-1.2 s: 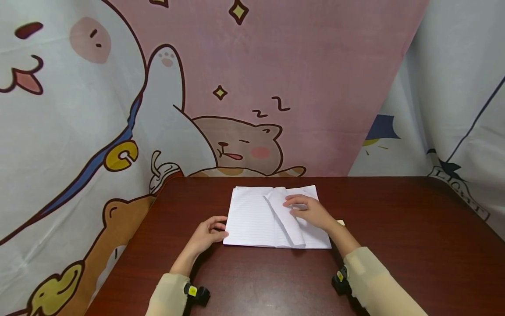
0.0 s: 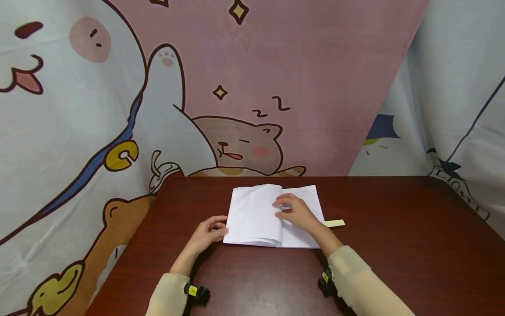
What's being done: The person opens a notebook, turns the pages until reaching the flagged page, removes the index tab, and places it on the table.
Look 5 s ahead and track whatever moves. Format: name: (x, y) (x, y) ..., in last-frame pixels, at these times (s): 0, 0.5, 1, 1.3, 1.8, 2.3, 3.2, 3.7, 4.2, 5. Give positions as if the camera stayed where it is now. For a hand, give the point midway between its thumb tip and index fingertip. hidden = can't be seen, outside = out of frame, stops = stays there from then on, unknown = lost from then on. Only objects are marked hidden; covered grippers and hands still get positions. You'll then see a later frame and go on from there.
right hand: (281, 211) (273, 215) (272, 218) (276, 216) (294, 206) (318, 198) (314, 191) (305, 198) (298, 205) (282, 209)

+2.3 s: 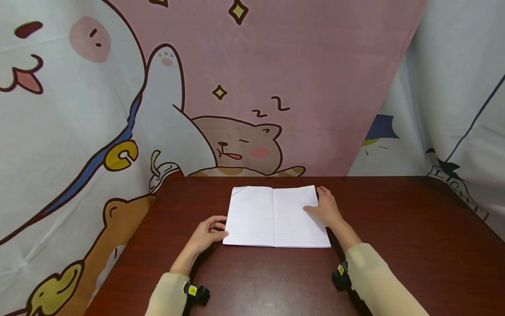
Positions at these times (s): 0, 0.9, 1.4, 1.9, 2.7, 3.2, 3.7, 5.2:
right hand: (317, 197) (314, 191) (304, 198) (298, 205) (282, 209) (275, 215) (275, 214) unknown

